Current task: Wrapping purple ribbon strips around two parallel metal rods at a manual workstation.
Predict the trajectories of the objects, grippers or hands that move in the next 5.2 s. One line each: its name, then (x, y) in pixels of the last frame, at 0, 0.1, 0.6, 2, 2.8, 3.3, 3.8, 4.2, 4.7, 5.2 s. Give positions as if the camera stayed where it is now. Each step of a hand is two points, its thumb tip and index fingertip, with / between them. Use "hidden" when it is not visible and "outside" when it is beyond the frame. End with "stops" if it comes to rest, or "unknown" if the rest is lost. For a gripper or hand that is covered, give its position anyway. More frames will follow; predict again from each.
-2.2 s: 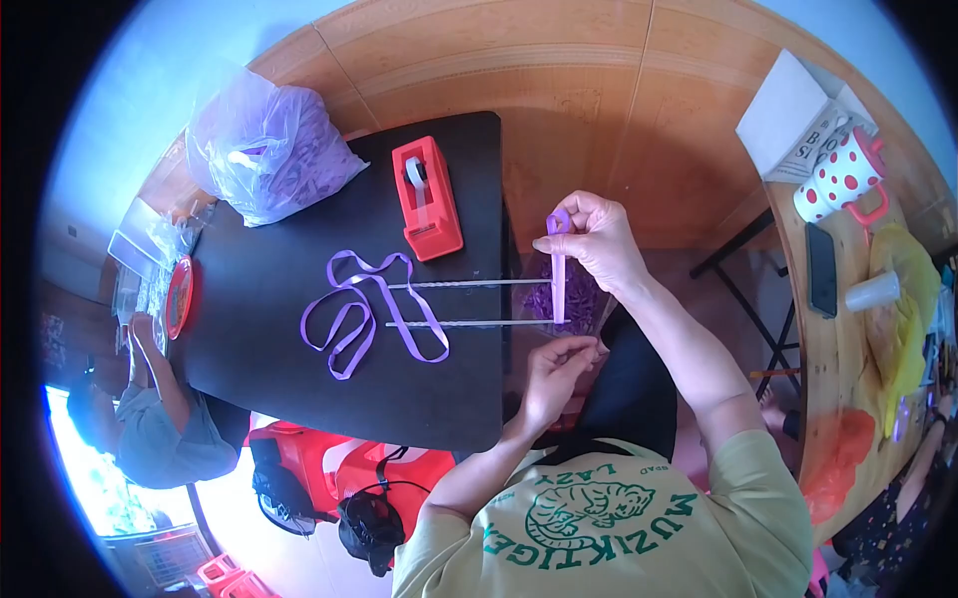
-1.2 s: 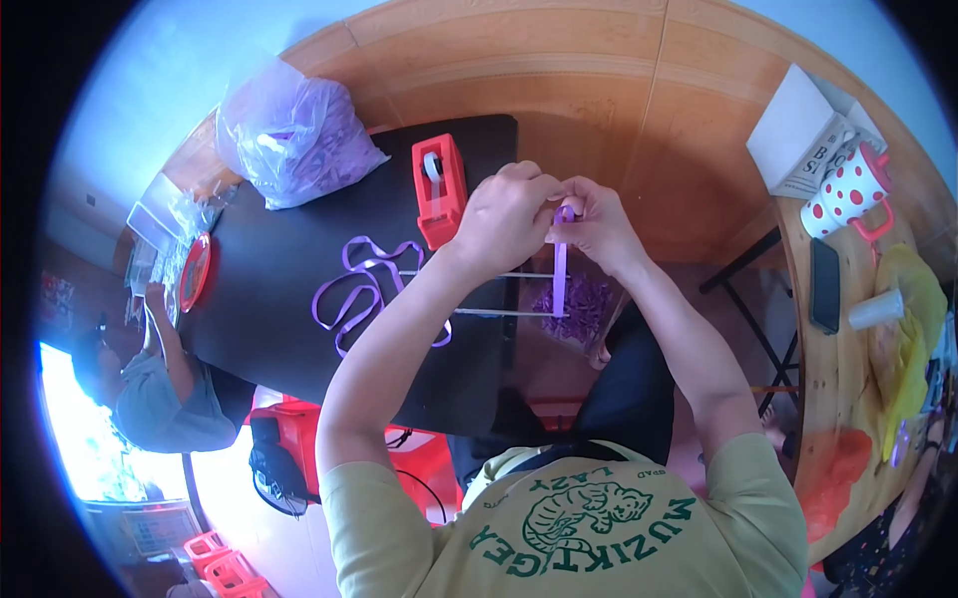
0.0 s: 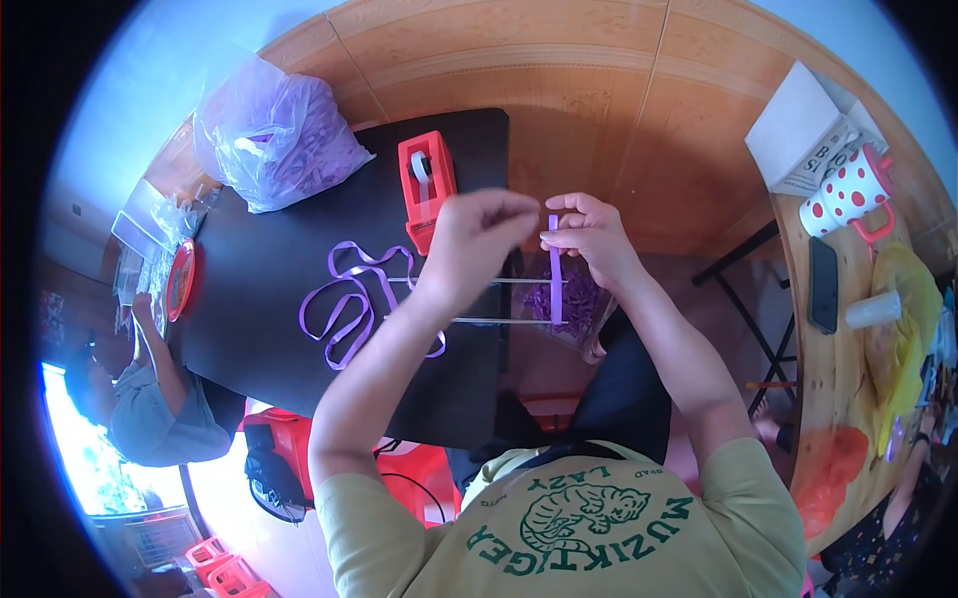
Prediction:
purple ribbon strip: (555, 269) (556, 268) (554, 273) (553, 301) (555, 303) (556, 310) (559, 301) (565, 301) (564, 293) (564, 285)
left hand: (535, 232)/(540, 223) (538, 330)/(549, 319) (578, 411)/(587, 405) (548, 291)/(554, 275) (558, 335)/(562, 323) (536, 327)/(553, 330) (554, 332)/(561, 325) (562, 326)/(570, 323) (569, 328)/(577, 326) (567, 328)/(572, 331)
right hand: (549, 236)/(551, 206) (548, 234)/(550, 206) (546, 236)/(548, 215) (546, 271)/(541, 262) (579, 333)/(573, 324) (605, 324)/(598, 315) (585, 272)/(578, 266) (445, 206)/(451, 214) (423, 210)/(424, 211) (454, 236)/(459, 242)

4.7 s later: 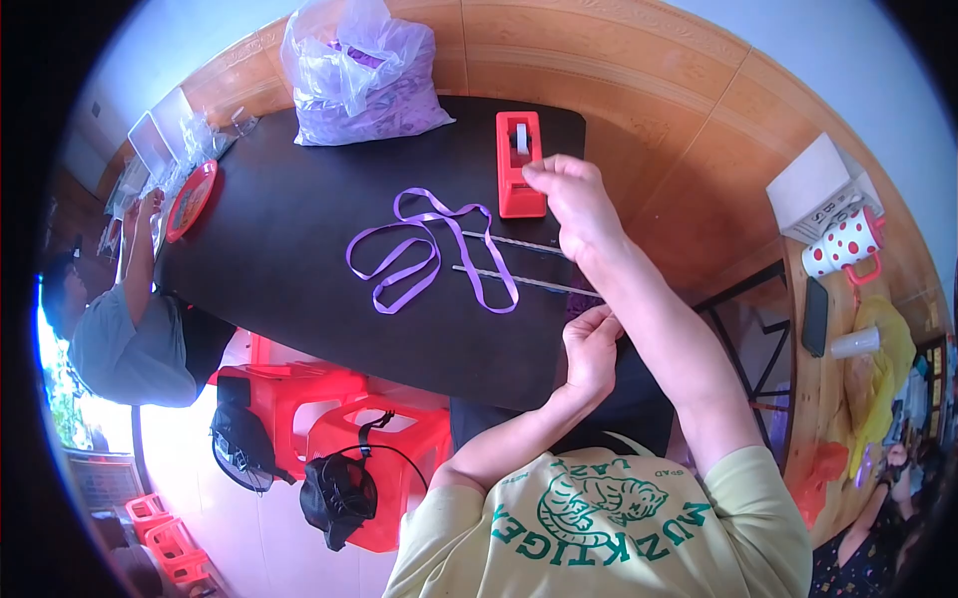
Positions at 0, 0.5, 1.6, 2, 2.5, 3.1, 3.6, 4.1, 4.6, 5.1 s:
right hand: (526, 173)/(525, 174) (532, 209)/(534, 215) (624, 285)/(627, 294) (616, 282)/(625, 294) (616, 284)/(625, 284) (608, 277)/(628, 286) (625, 249)/(620, 287) (627, 237)/(602, 290) (661, 247)/(633, 260) (638, 282)/(645, 265)

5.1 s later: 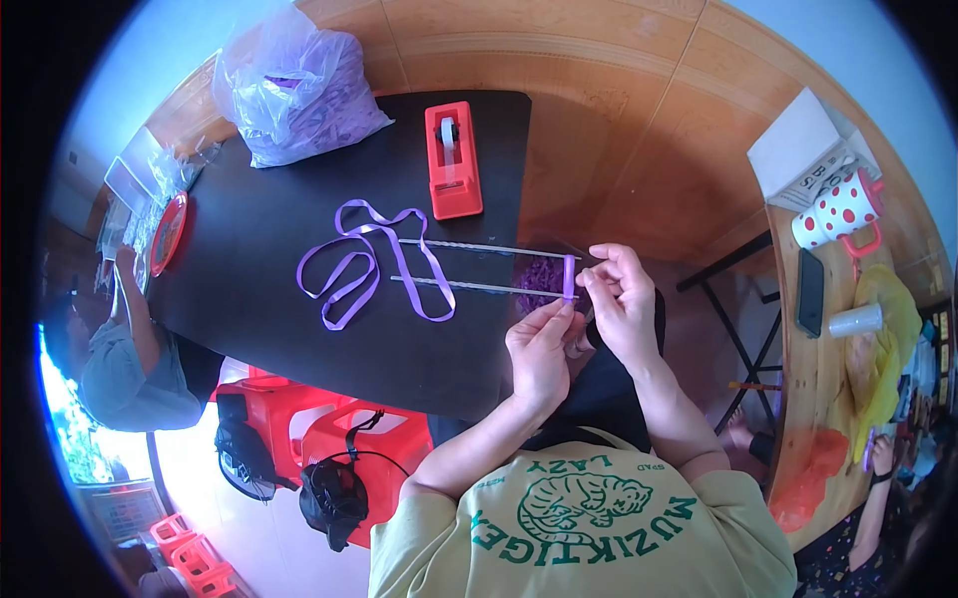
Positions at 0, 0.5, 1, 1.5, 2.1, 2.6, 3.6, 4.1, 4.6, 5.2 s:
purple ribbon strip: (569, 278) (571, 278) (572, 278) (573, 277) (568, 279) (565, 280) (565, 280) (574, 286) (625, 265) hidden
left hand: (567, 309)/(572, 300) (570, 308)/(579, 302) (571, 308)/(579, 299) (570, 309)/(579, 301) (567, 311)/(573, 301) (562, 310)/(567, 299) (560, 311)/(567, 301) (575, 321)/(585, 311) (604, 417)/(619, 405) (426, 219)/(413, 219)
right hand: (590, 273)/(596, 254) (584, 269)/(588, 247) (585, 260)/(585, 245) (595, 247)/(574, 250) (587, 244)/(562, 243) (558, 270)/(563, 242) (581, 267)/(552, 240) (563, 276)/(568, 240) (617, 248)/(624, 235) (596, 252)/(598, 241)

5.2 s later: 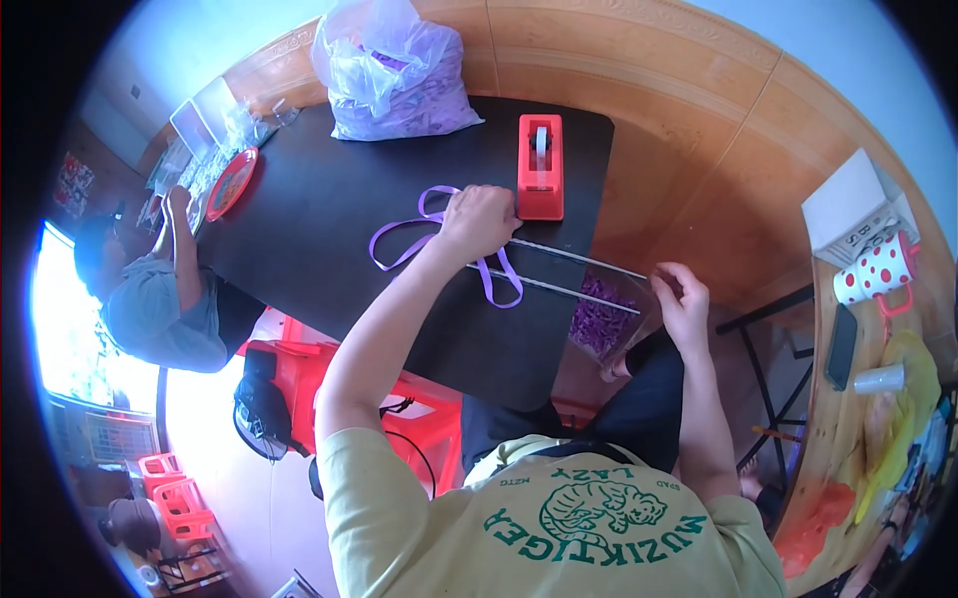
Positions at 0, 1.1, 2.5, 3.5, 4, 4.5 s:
purple ribbon strip: (482, 251) (628, 380) (627, 298) (616, 329) (626, 327) (623, 333)
left hand: (508, 217)/(496, 214) (639, 421)/(633, 427) (626, 310)/(626, 296) (625, 320)/(629, 321) (624, 335)/(628, 338) (622, 337)/(627, 344)
right hand: (658, 278)/(660, 268) (662, 412)/(666, 384) (635, 308)/(630, 303) (608, 372)/(600, 370) (644, 330)/(649, 322) (621, 328)/(629, 315)

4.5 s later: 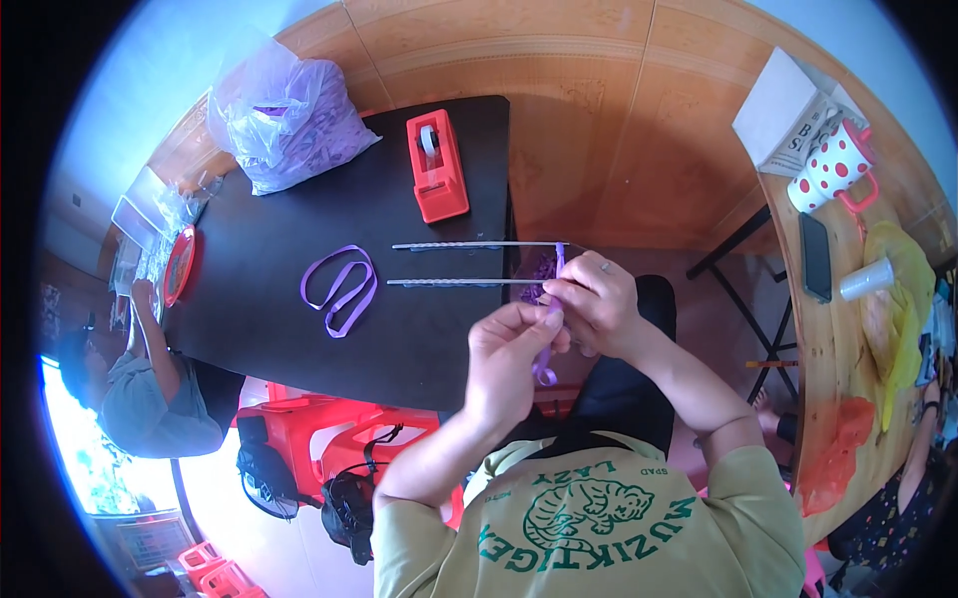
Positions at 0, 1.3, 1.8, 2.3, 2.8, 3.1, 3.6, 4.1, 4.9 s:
purple ribbon strip: (554, 308) (555, 270) (555, 273) (562, 293) (561, 290) (561, 286) (562, 248) (559, 243) (553, 273)
left hand: (550, 312)/(557, 318) (552, 262)/(550, 241) (553, 299)/(561, 292) (560, 321)/(565, 315) (563, 331)/(565, 335) (562, 333)/(564, 338) (564, 346)/(569, 327) (560, 295)/(562, 286) (554, 264)/(557, 251)
right hand: (554, 303)/(556, 287) (551, 249)/(549, 259) (572, 336)/(567, 346) (579, 293)/(577, 290) (571, 312)/(562, 293) (564, 314)/(559, 296) (557, 239)/(563, 242) (548, 217)/(560, 224) (564, 263)/(562, 265)

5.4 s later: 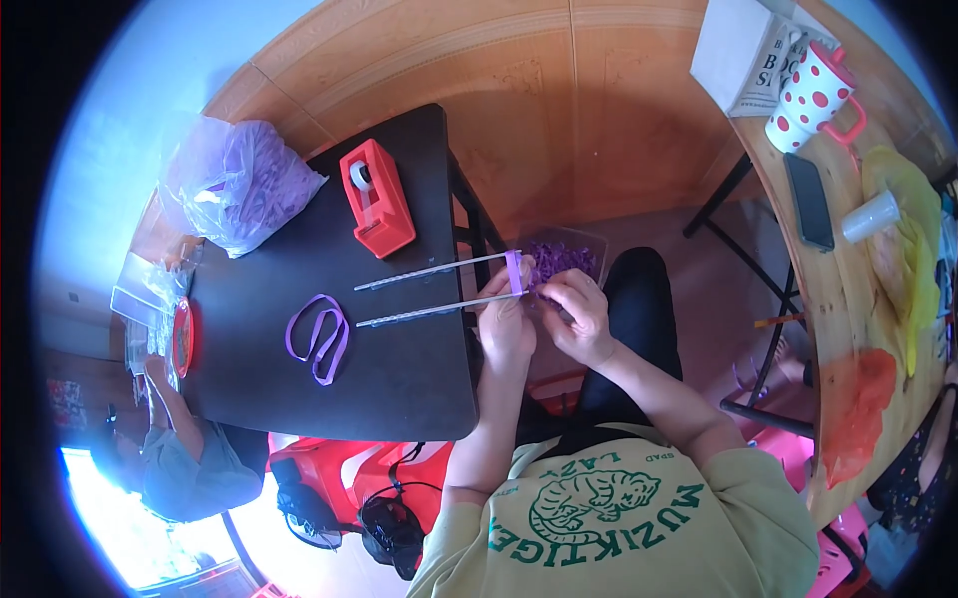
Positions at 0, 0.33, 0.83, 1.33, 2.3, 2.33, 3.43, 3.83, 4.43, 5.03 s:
left hand: (515, 273)/(521, 260) (517, 274)/(524, 261) (513, 273)/(522, 260) (518, 273)/(524, 261) (514, 272)/(525, 261) (514, 272)/(524, 261) (516, 272)/(522, 259) (516, 273)/(523, 260) (515, 274)/(522, 261) (518, 299)/(527, 292)
right hand: (547, 300)/(545, 290) (539, 293)/(538, 282) (556, 278)/(555, 275) (549, 284)/(544, 263) (542, 294)/(542, 288) (541, 295)/(543, 290) (556, 306)/(560, 305) (537, 300)/(534, 287) (548, 312)/(546, 294) (555, 314)/(551, 305)

